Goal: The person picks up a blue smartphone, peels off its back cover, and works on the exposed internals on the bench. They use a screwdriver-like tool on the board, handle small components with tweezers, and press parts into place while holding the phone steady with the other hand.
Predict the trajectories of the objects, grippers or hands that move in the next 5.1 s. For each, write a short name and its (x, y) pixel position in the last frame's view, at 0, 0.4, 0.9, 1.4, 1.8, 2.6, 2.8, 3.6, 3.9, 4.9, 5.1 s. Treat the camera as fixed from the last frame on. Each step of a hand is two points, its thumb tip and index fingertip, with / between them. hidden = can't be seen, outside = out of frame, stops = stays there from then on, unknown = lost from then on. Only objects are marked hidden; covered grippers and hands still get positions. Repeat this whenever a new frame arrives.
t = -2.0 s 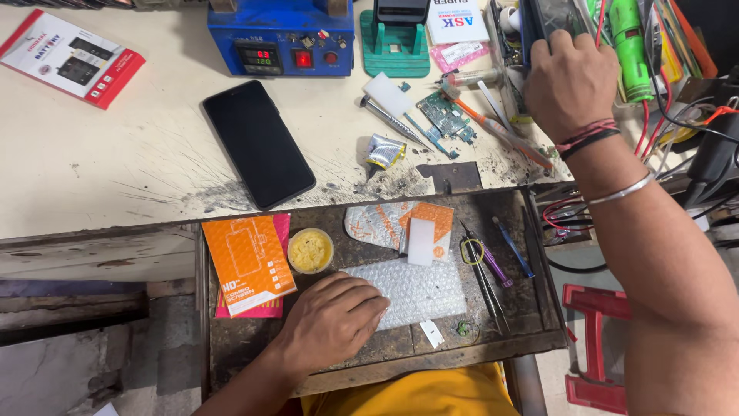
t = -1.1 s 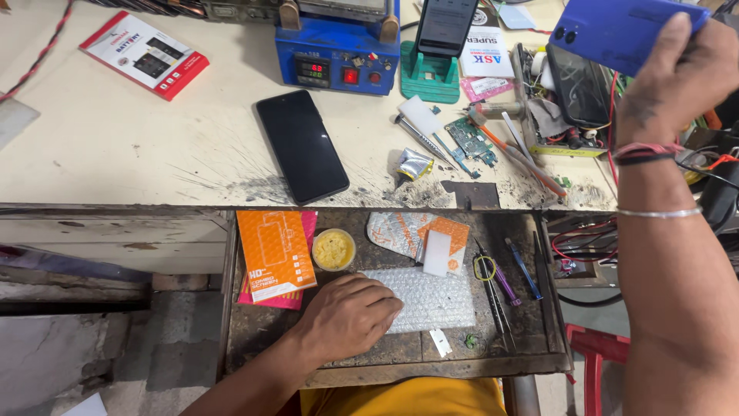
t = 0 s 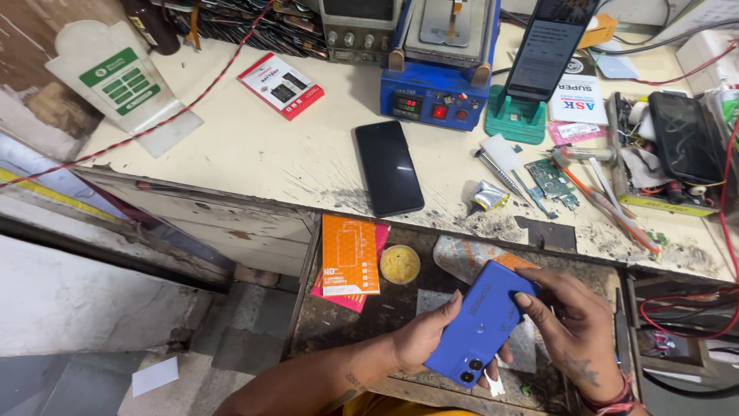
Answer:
blue phone back cover: (480, 324) (483, 322) (477, 329) (492, 329) (493, 332) (492, 325) (494, 322) (499, 320) (499, 321) (496, 340) (496, 344)
left hand: (458, 290)/(505, 329) (460, 292)/(508, 313) (458, 307)/(502, 328) (477, 320)/(509, 323) (478, 325)/(508, 326) (474, 319)/(502, 318) (476, 320)/(503, 314) (479, 321)/(504, 312) (476, 317)/(505, 317) stops
right hand: (520, 299)/(522, 276) (524, 299)/(535, 278) (514, 313)/(529, 287) (509, 323)/(539, 299) (506, 327)/(536, 309) (505, 320)/(528, 313) (508, 321)/(530, 317) (516, 321)/(533, 323) (517, 326)/(533, 328) (533, 366)/(540, 367) (535, 372)/(547, 375)

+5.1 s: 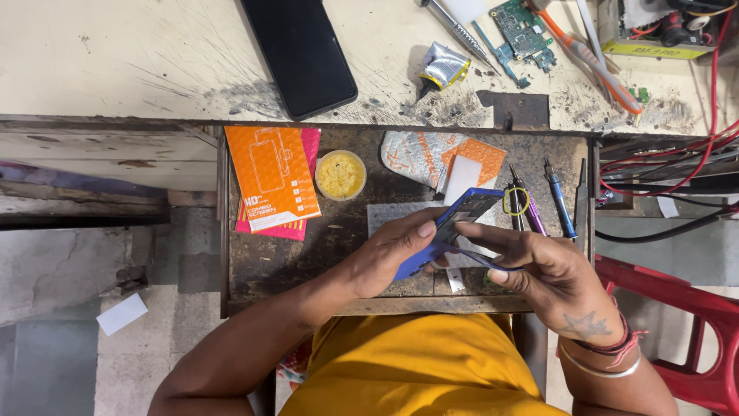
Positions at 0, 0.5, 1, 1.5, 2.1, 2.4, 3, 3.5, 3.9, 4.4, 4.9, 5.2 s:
blue smartphone: (446, 233) (450, 235) (454, 234) (457, 236) (460, 239) (463, 242) (470, 255) (458, 251) (412, 219) (405, 224) stops
blue phone back cover: (451, 252) (454, 257) (453, 264) (456, 269) (458, 277) (461, 282) (468, 295) (459, 285) (448, 221) (437, 215) (428, 222) (430, 217)
left hand: (426, 224)/(459, 216) (431, 227)/(462, 218) (432, 228)/(462, 221) (433, 230)/(467, 235) (436, 234)/(468, 241) (437, 234)/(472, 239) (446, 252)/(463, 272) (445, 278)/(475, 265) (442, 259)/(440, 206) (441, 257)/(426, 199) (442, 262)/(426, 208) (445, 262)/(427, 206)
right hand: (493, 274)/(504, 276) (501, 285)/(518, 289) (503, 294)/(511, 296) (510, 302)/(507, 300) (522, 307)/(519, 306) (530, 307)/(526, 305) (542, 302)/(535, 300) (520, 245)/(530, 232) (441, 289)/(463, 240) (430, 275)/(441, 225) (451, 262)/(444, 230) (455, 258)/(451, 232)

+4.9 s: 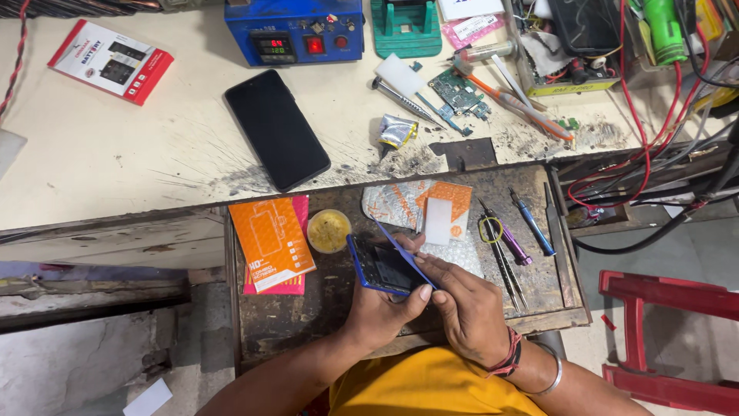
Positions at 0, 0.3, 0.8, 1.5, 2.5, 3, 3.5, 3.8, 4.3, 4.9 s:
blue smartphone: (387, 266) (387, 265) (396, 273) (397, 282) (400, 290) (400, 288) (397, 279) (400, 281) (440, 292) (458, 292)
blue phone back cover: (406, 255) (409, 251) (422, 253) (445, 249) (457, 243) (451, 252) (402, 275) (421, 283) (450, 304) (469, 299)
left hand: (427, 291)/(406, 245) (429, 291)/(407, 243) (434, 294)/(412, 250) (436, 302)/(405, 246) (442, 312)/(403, 261) (443, 311)/(403, 260) (425, 300)/(397, 241) (440, 305)/(412, 257) (445, 330)/(449, 299) (444, 342)/(456, 276)
right hand: (431, 289)/(423, 261) (436, 285)/(431, 262) (450, 280)/(451, 279) (470, 271)/(477, 290) (479, 270)/(487, 292) (474, 273)/(476, 282) (437, 297)/(442, 266) (462, 281)/(463, 236) (459, 291)/(455, 231) (469, 284)/(460, 220)

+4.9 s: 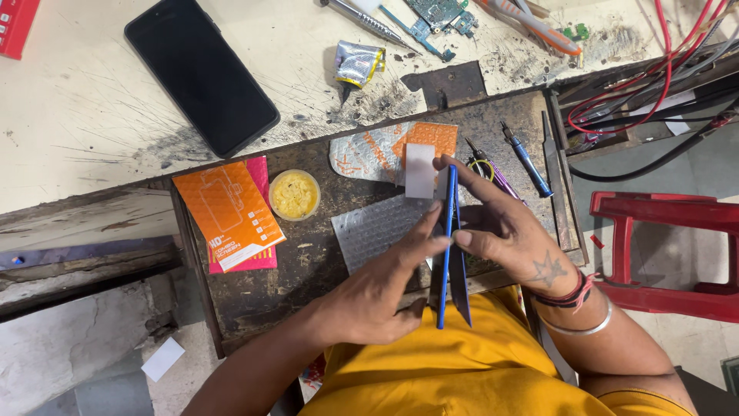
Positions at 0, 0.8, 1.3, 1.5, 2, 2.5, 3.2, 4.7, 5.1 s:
blue smartphone: (446, 247) (428, 254) (422, 250) (423, 249) (418, 251) (411, 250) (407, 247) stops
blue phone back cover: (458, 254) (441, 249) (433, 244) (432, 245) (426, 242) (417, 241) (411, 240) (402, 241) (404, 241)
left hand: (433, 300)/(441, 235) (414, 241)/(400, 185) (411, 239)/(389, 176) (409, 239)/(390, 174) (401, 238)/(386, 177) (394, 243)/(378, 185) (394, 242)/(377, 188) (393, 244)/(372, 189) (393, 242)/(377, 185)
right hand: (458, 239)/(446, 164) (437, 261)/(414, 171) (430, 260)/(400, 174) (428, 258)/(396, 175) (420, 254)/(387, 183) (411, 258)/(384, 192) (411, 262)/(384, 199) (398, 259)/(379, 206) (395, 256)/(381, 204)

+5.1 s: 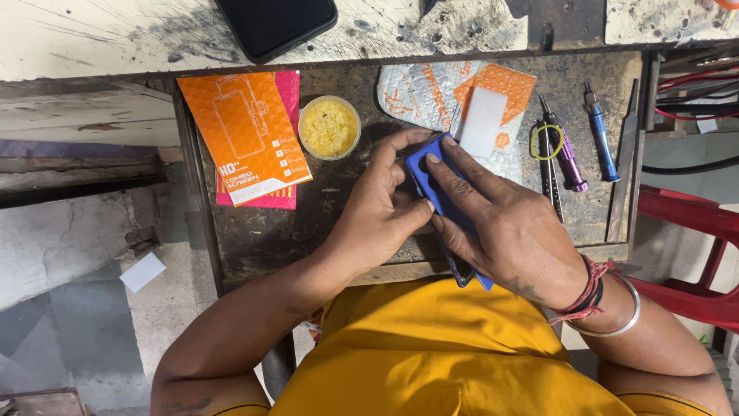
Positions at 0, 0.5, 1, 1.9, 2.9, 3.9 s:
blue smartphone: (446, 213) (447, 211) (446, 210) (452, 218) (436, 235) (485, 291)
blue phone back cover: (451, 208) (452, 206) (451, 206) (494, 182) (518, 193) (569, 279)
left hand: (432, 205)/(427, 136) (428, 196)/(430, 131) (421, 195)/(427, 133) (427, 194)/(431, 134) (459, 217)/(498, 175) (461, 289)/(496, 241)
right hand: (437, 222)/(433, 161) (438, 220)/(433, 158) (436, 217)/(430, 158) (458, 194)/(425, 150) (577, 155)/(529, 165) (529, 262)/(516, 244)

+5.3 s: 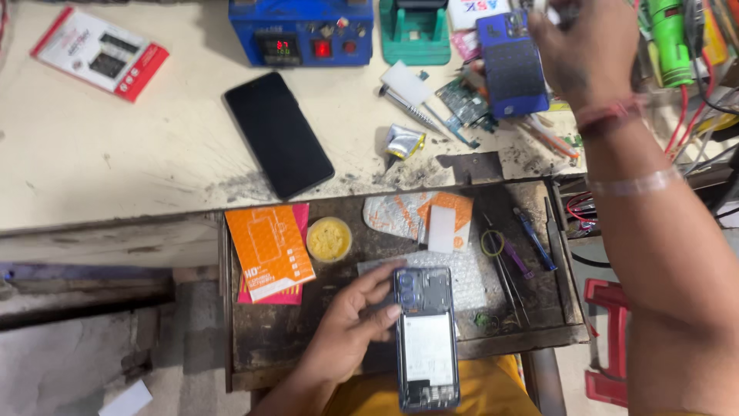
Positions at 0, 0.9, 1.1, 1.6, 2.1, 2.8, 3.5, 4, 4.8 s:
blue smartphone: (426, 339) (440, 299) (440, 299) (437, 303) (448, 305) (448, 275) stops
left hand: (400, 309)/(401, 264) (415, 289)/(402, 240) (415, 290)/(401, 241) (414, 297)/(402, 246) (401, 279)/(404, 247) (413, 285)/(398, 243) (414, 287)/(410, 249) (412, 287)/(408, 251) (412, 288)/(405, 253)

